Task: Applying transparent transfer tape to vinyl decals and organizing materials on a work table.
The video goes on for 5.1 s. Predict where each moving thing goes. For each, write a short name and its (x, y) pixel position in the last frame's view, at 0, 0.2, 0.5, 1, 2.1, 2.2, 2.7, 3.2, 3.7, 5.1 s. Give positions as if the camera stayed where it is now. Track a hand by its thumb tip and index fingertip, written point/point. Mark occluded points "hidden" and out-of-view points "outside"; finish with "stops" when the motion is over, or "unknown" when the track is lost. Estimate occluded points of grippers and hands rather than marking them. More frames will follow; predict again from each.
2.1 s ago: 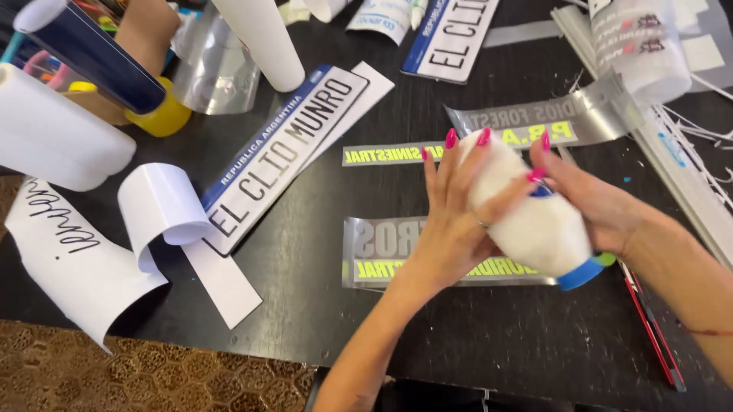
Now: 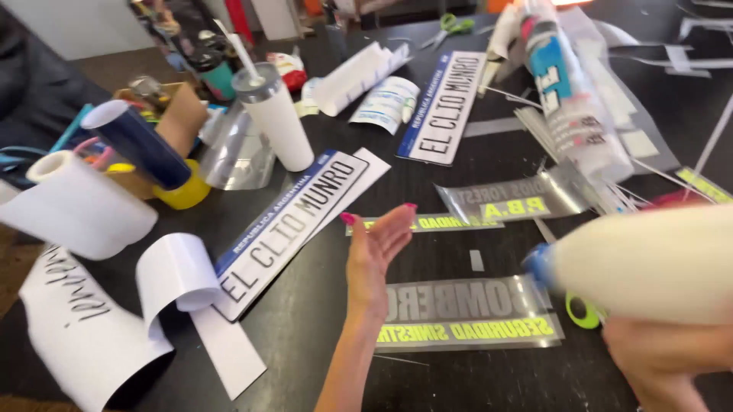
white glue bottle with blue cap: (647, 265) (644, 232) (503, 235) (491, 209) (489, 206) (488, 208) (457, 216) (481, 236) (459, 229) (555, 224)
left hand: (349, 213)/(407, 203) (350, 207)/(405, 198) (502, 257)/(466, 180) (505, 220)/(483, 183) (477, 192)/(474, 192) (480, 191)/(477, 194) (444, 199)/(454, 201) (458, 216)/(493, 224) (450, 210)/(462, 203) (386, 207)/(442, 196)
right hand: (586, 253)/(597, 239) (620, 222)/(585, 212) (498, 210)/(487, 199) (479, 179)/(471, 179) (459, 180)/(467, 189) (454, 184)/(468, 195) (501, 214)/(472, 161) (483, 293)/(485, 202) (502, 271)/(495, 194) (512, 263)/(529, 216)

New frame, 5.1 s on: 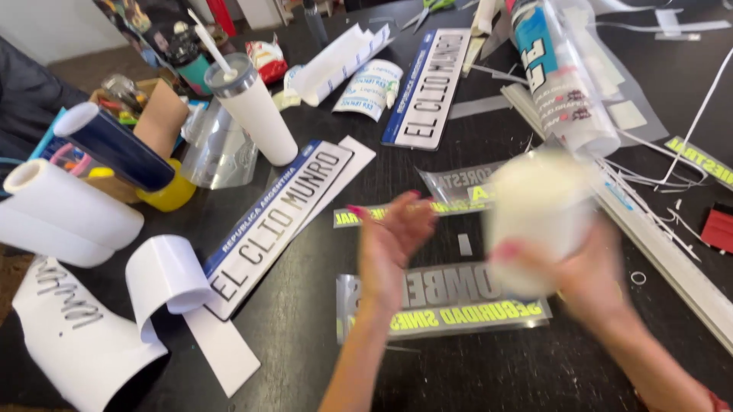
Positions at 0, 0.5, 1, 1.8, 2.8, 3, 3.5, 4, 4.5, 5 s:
white glue bottle with blue cap: (538, 223) (593, 165) (527, 192) (486, 222) (480, 231) (473, 243) (470, 267) (466, 272) (459, 264) (463, 261)
red utility knife: (628, 364) (628, 364) (628, 364) (628, 364) (628, 364) (628, 364) (628, 364) (628, 364) (618, 329) (567, 307)
left hand: (366, 214)/(425, 198) (364, 217)/(418, 208) (368, 224)/(415, 216) (490, 229)/(484, 198) (471, 222)/(465, 207) (462, 235)/(420, 213) (504, 313)/(476, 228) (497, 302)/(452, 233) (486, 291)/(439, 240) (482, 275)/(440, 235)
right hand: (495, 266)/(513, 215) (583, 173)/(588, 136) (508, 197)/(522, 161) (475, 205)/(472, 207) (455, 215)/(465, 224) (457, 224)/(461, 227) (472, 225)/(474, 270) (592, 314)/(603, 306) (613, 338)/(641, 359) (538, 309)/(561, 293)

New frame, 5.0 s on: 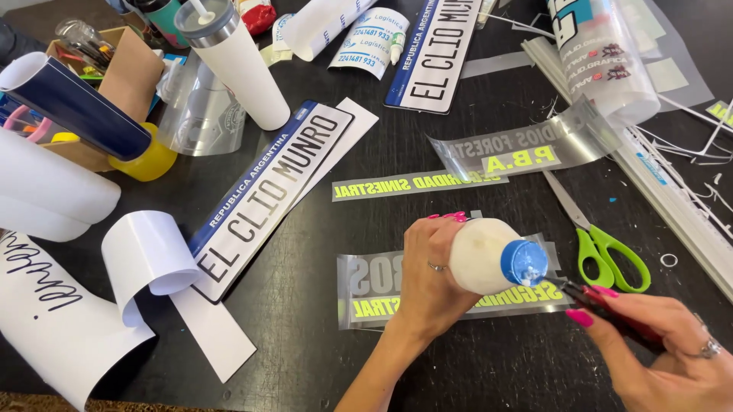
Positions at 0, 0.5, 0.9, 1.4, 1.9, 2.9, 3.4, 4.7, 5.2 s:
white glue bottle with blue cap: (487, 256) (483, 254) (476, 254) (474, 253) (474, 253) (410, 195) stops
red utility knife: (613, 317) (602, 319) (596, 319) (583, 319) (564, 313) (687, 350) (685, 347) (565, 284) (565, 276)
neon yellow SEGURIDAD SINIESTRAL decal strip: (475, 301) (475, 301) (475, 301) (475, 301) (475, 301) (475, 301) (509, 324) (487, 320) (485, 324)
left hand: (505, 272)/(462, 226) (491, 259)/(457, 226) (481, 252)/(453, 226) (480, 253)/(453, 225) (480, 252)/(454, 227) (558, 332)/(546, 271) (537, 266)/(550, 248) (497, 262)/(522, 237) (498, 263)/(524, 237)
right hand: (572, 314)/(603, 299) (569, 316)/(597, 302) (567, 313)/(587, 296) (556, 318)/(578, 299) (546, 322)/(564, 301) (693, 342)/(676, 314) (685, 348)/(671, 300) (578, 292)/(570, 284) (570, 284)/(560, 277)

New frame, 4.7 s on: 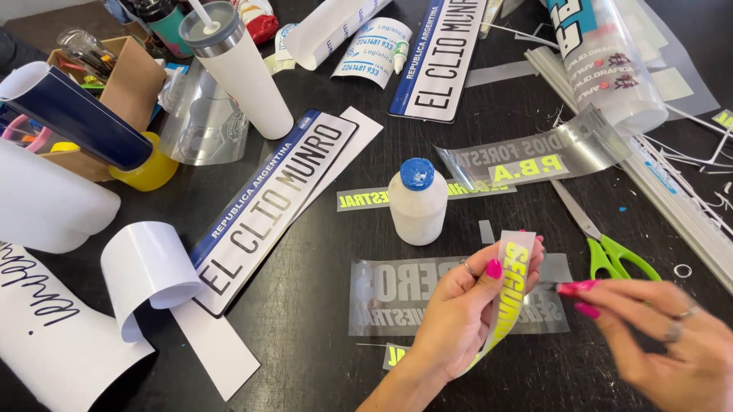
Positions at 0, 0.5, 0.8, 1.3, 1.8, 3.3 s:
red utility knife: (578, 288) (579, 280) (563, 291) (702, 375) (612, 320) (523, 299)
neon yellow SEGURIDAD SINIESTRAL decal strip: (498, 326) (497, 329) (482, 319) (541, 340) (472, 345) (470, 343)
left hand: (508, 266)/(532, 240) (509, 267)/(534, 240) (489, 255)/(512, 228) (516, 258)/(537, 233) (454, 291)/(468, 264) (468, 367)/(470, 320)
right hand: (590, 296)/(582, 288) (581, 288)/(571, 281) (578, 308)/(564, 294) (720, 376)/(649, 351) (617, 320)/(577, 289) (542, 333)/(510, 297)

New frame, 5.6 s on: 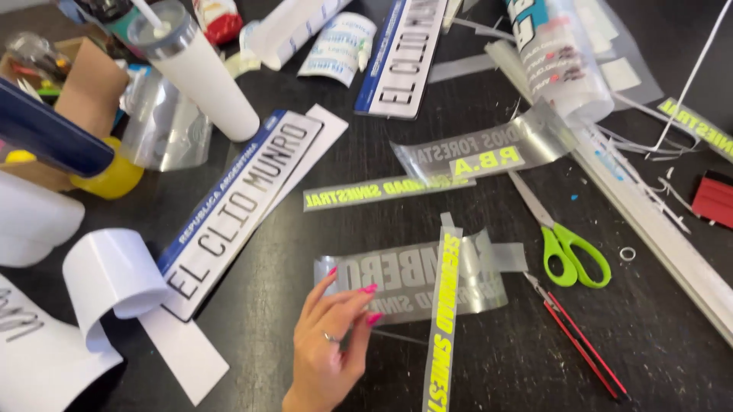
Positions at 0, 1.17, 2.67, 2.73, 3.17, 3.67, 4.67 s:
white glue bottle with blue cap: hidden hidden (479, 189) (479, 192) (665, 172) (452, 198) (481, 140)
left hand: (374, 310)/(375, 299) (507, 323)/(476, 213) (499, 285)/(421, 155) (498, 289)/(418, 155) (297, 196)/(316, 157) (370, 156)/(439, 128) (502, 180)/(487, 115)

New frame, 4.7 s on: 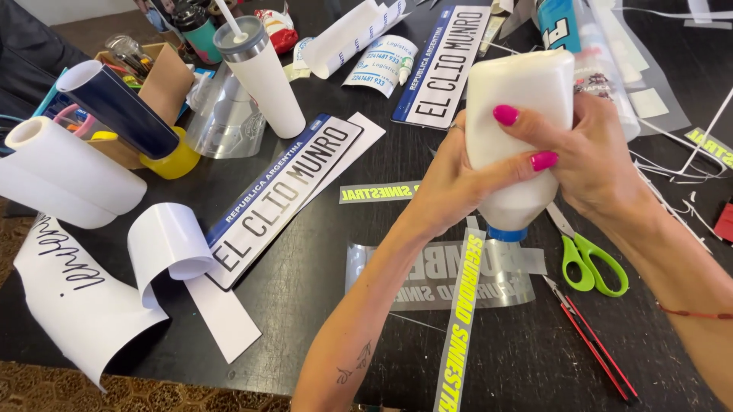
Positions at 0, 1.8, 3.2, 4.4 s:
white glue bottle with blue cap: (517, 143) (682, 202) (494, 195) (480, 265)
left hand: (541, 161)/(529, 112) (364, 161)/(426, 150) (511, 222)/(503, 190) (561, 322)/(476, 134)
right hand: (502, 113)/(501, 113) (694, 204)/(701, 200) (477, 175)/(485, 153) (455, 297)/(467, 239)

